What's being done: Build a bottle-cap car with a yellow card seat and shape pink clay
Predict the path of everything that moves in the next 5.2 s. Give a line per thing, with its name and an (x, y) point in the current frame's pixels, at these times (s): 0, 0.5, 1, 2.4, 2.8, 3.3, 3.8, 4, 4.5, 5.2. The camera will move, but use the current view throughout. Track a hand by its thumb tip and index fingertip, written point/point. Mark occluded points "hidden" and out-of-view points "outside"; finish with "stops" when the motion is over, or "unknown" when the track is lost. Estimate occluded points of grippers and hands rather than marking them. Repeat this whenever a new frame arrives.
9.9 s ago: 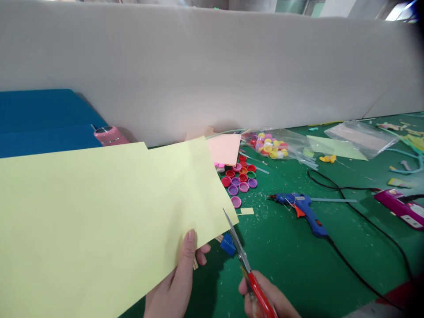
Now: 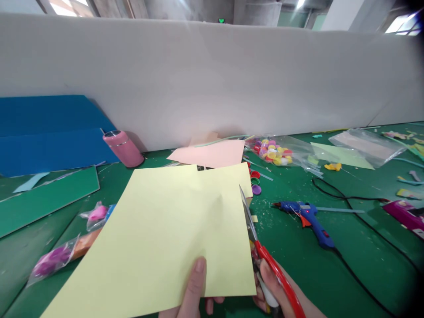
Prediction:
large yellow card sheet: hidden (129, 226) (117, 204) (147, 204) stops
red and yellow scissors: (256, 245) (288, 244) (301, 257) (301, 294) stops
yellow card strip: hidden (251, 220) (251, 220) (253, 217) (232, 269) (218, 242) (216, 257) (218, 263) (212, 256) (206, 247)
right hand: (255, 264)/(241, 270) (284, 264)/(279, 252) (308, 268)/(303, 247) (265, 223)/(266, 228) (238, 266)/(238, 270) (235, 263)/(228, 242) (236, 281)/(236, 266) (227, 257)/(223, 239) (208, 238)/(207, 238) (199, 231)/(198, 234)

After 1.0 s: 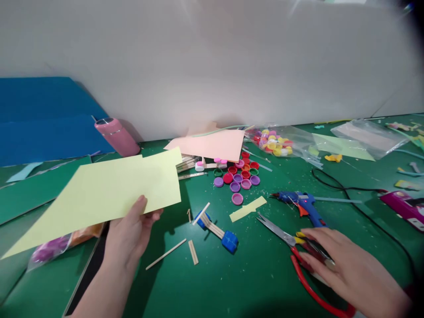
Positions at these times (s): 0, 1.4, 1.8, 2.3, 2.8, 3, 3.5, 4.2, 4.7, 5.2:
large yellow card sheet: (109, 193) (142, 193) stops
red and yellow scissors: (295, 244) (294, 278) stops
yellow card strip: (248, 208) (249, 205) (226, 255) (213, 230) (210, 244) (213, 250) (207, 243) (201, 234) (200, 232) (201, 229)
left hand: (154, 197)/(146, 191) (204, 264)/(206, 254) (226, 253)/(227, 251) (211, 232)/(210, 246) (208, 236)/(204, 260) (212, 239)/(209, 263) (218, 285)/(223, 265) (207, 275)/(215, 242) (199, 275)/(214, 242) (199, 274)/(215, 240)
right hand: (302, 254)/(298, 234) (261, 211)/(262, 216) (233, 253)/(232, 256) (230, 250)/(224, 230) (230, 266)/(231, 252) (222, 243)/(218, 227) (203, 225)/(202, 226) (193, 219)/(193, 221) (193, 219)/(191, 220) (195, 216)/(194, 218)

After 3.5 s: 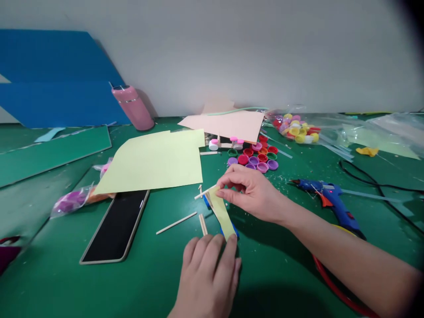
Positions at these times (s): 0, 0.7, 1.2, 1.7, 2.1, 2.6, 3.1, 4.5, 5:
yellow card strip: (221, 213) (214, 204) (213, 202) (214, 200) (213, 200) (213, 202) (214, 206) stops
left hand: (228, 256)/(236, 238) (216, 246)/(227, 216) (207, 246)/(226, 216) (207, 245)/(227, 215) (208, 246)/(228, 217) (207, 242)/(225, 215) (204, 238)/(221, 208) (204, 234)/(219, 208) (203, 234)/(219, 208)
right hand: (219, 193)/(217, 194) (208, 186)/(207, 189) (208, 186)/(206, 187) (210, 184)/(208, 186) (210, 184)/(209, 187) (209, 186)/(209, 189) (211, 189)/(207, 190) (228, 200)/(227, 198) (229, 240)/(219, 221)

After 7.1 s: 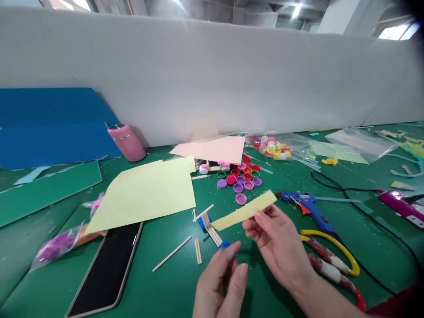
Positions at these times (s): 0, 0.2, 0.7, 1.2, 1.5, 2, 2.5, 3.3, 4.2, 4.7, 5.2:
red and yellow scissors: (311, 255) (311, 255) (311, 255) (302, 241) (301, 242) (279, 206) (263, 202) (253, 254) stops
yellow card strip: (244, 211) (239, 222) (231, 217) (237, 220) (236, 221) (237, 219) (236, 213) (216, 181) (222, 182) stops
left hand: (244, 259)/(241, 240) (240, 239)/(242, 234) (235, 220)/(238, 232) (234, 213)/(236, 230) (232, 212)/(237, 227) (235, 212)/(239, 225) (238, 215)/(243, 222) (219, 184)/(224, 192) (225, 185)/(230, 193) (227, 185)/(231, 191) (227, 185)/(229, 199)
right hand: (254, 211)/(256, 213) (252, 227)/(251, 224) (240, 239)/(239, 251) (331, 271)/(314, 241) (332, 269)/(313, 240) (259, 229)/(260, 215) (240, 219)/(247, 205) (246, 248)/(241, 275) (244, 248)/(238, 269) stops

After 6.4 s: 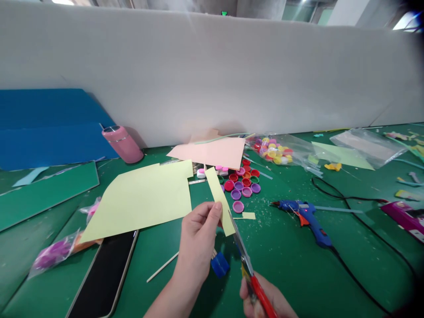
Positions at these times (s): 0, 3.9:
yellow card strip: (220, 201) (238, 233)
left hand: (223, 204)/(225, 220) (240, 230)/(238, 253)

